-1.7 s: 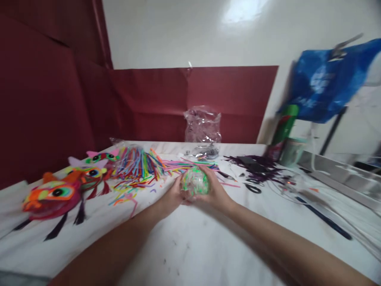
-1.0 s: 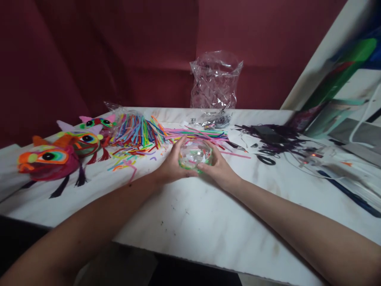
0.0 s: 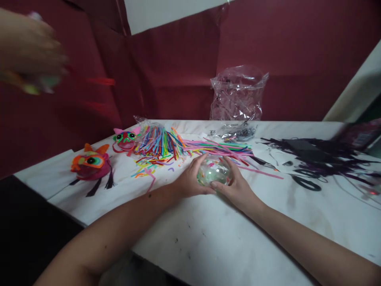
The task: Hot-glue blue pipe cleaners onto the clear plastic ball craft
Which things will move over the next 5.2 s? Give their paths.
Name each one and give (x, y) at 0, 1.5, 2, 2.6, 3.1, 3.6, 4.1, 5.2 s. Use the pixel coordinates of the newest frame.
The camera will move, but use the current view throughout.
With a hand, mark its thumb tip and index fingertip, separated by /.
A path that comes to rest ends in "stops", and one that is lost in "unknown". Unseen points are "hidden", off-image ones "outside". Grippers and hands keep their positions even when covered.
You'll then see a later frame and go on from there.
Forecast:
clear plastic ball with green fuzz: (214, 172) (213, 175) (214, 171) (214, 173) (217, 172) (213, 168) (209, 164) (209, 164)
left hand: (217, 196)/(207, 154) (215, 194)/(206, 156) (215, 190)/(207, 153) (215, 197)/(205, 156) (216, 195)/(205, 152) (216, 185)/(204, 152) (216, 180)/(201, 149) (216, 177)/(199, 153)
right hand: (211, 182)/(222, 156) (214, 178)/(221, 159) (213, 181)/(223, 153) (211, 182)/(221, 159) (213, 181)/(225, 154) (218, 179)/(221, 152) (224, 167)/(225, 157) (229, 171)/(230, 176)

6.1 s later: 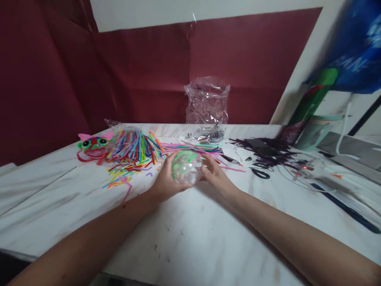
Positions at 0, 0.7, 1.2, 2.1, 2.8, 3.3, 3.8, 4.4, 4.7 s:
clear plastic ball with green fuzz: (188, 168) (191, 169) (192, 170) (190, 171) (194, 172) (194, 174) (193, 173) (195, 170) (196, 168)
left hand: (193, 186)/(179, 153) (195, 188)/(183, 154) (194, 189)/(183, 155) (189, 178)/(183, 154) (185, 171)/(186, 166) (179, 174)/(183, 176) (174, 169)/(176, 173) (185, 171)/(180, 168) (181, 173)/(182, 175)
right hand: (199, 166)/(198, 160) (198, 180)/(194, 159) (190, 186)/(196, 154) (188, 189)/(198, 152) (189, 184)/(198, 154) (189, 187)/(194, 158) (189, 184)/(198, 155) (202, 168)/(200, 153) (197, 172)/(203, 153)

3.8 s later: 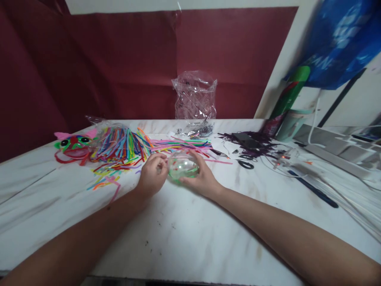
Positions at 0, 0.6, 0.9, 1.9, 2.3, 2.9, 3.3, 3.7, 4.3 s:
clear plastic ball with green fuzz: (183, 168) (185, 165) (186, 163) (186, 162) (185, 165) (185, 163) (187, 162) (185, 163) (192, 159)
left hand: (164, 165)/(166, 169) (175, 166)/(170, 163) (171, 169)/(172, 171) (174, 169)/(172, 172) (170, 174)/(169, 176) (170, 173)/(169, 175) (171, 172)/(171, 176) (169, 171)/(168, 173) (166, 163)/(168, 165)
right hand: (179, 179)/(188, 150) (191, 162)/(189, 148) (187, 167)/(193, 148) (184, 170)/(195, 147) (181, 175)/(194, 149) (183, 172)/(194, 148) (183, 175)/(196, 147) (187, 166)/(192, 147) (202, 152)/(194, 149)

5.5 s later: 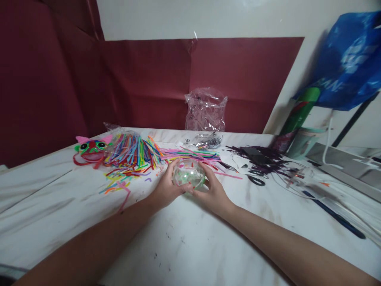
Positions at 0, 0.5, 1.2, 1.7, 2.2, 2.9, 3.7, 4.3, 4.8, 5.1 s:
left hand: (192, 185)/(181, 159) (188, 187)/(184, 159) (188, 188)/(186, 164) (189, 189)/(187, 164) (188, 188)/(185, 164) (189, 187)/(189, 166) (185, 176)/(174, 160) (181, 166)/(182, 157) (185, 171)/(184, 159) (185, 171)/(187, 159)
right hand: (189, 190)/(197, 163) (198, 177)/(198, 168) (200, 178)/(197, 178) (200, 178)/(199, 179) (201, 177)/(201, 180) (200, 182)/(196, 179) (192, 187)/(192, 168) (191, 184)/(197, 162) stops

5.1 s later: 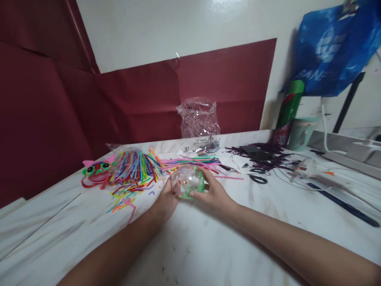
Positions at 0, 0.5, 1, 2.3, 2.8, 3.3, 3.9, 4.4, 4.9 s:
clear plastic ball with green fuzz: (188, 183) (188, 183) (187, 186) (190, 191) (190, 192) (191, 192) (190, 190) stops
left hand: (181, 181)/(184, 168) (185, 191)/(184, 169) (186, 196)/(181, 171) (186, 184)/(185, 178) (185, 181)/(186, 179) (188, 185)/(186, 177) (187, 190)/(185, 175) (194, 203)/(184, 172) (191, 207)/(180, 170)
right hand: (189, 193)/(194, 168) (190, 196)/(193, 167) (191, 199)/(193, 169) (190, 196)/(191, 173) (190, 197)/(191, 174) (191, 194)/(189, 178) (190, 199)/(192, 172) (190, 202)/(194, 172) (192, 207)/(195, 166)

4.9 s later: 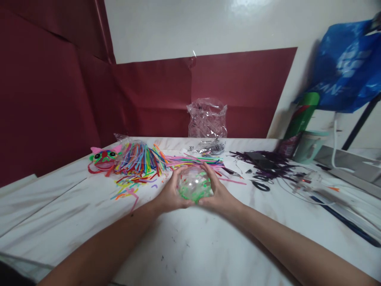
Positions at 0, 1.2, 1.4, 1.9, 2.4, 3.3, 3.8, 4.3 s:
left hand: (194, 202)/(186, 167) (189, 186)/(190, 190) (186, 185)/(189, 191) (177, 174)/(177, 180) (191, 195)/(187, 167) (188, 190)/(192, 171) (195, 203)/(185, 164) (201, 199)/(188, 168)
right hand: (196, 203)/(201, 164) (197, 201)/(192, 177) (195, 201)/(191, 177) (196, 194)/(202, 169) (193, 207)/(204, 164) (192, 206)/(195, 174) (202, 197)/(195, 165) (193, 199)/(196, 170)

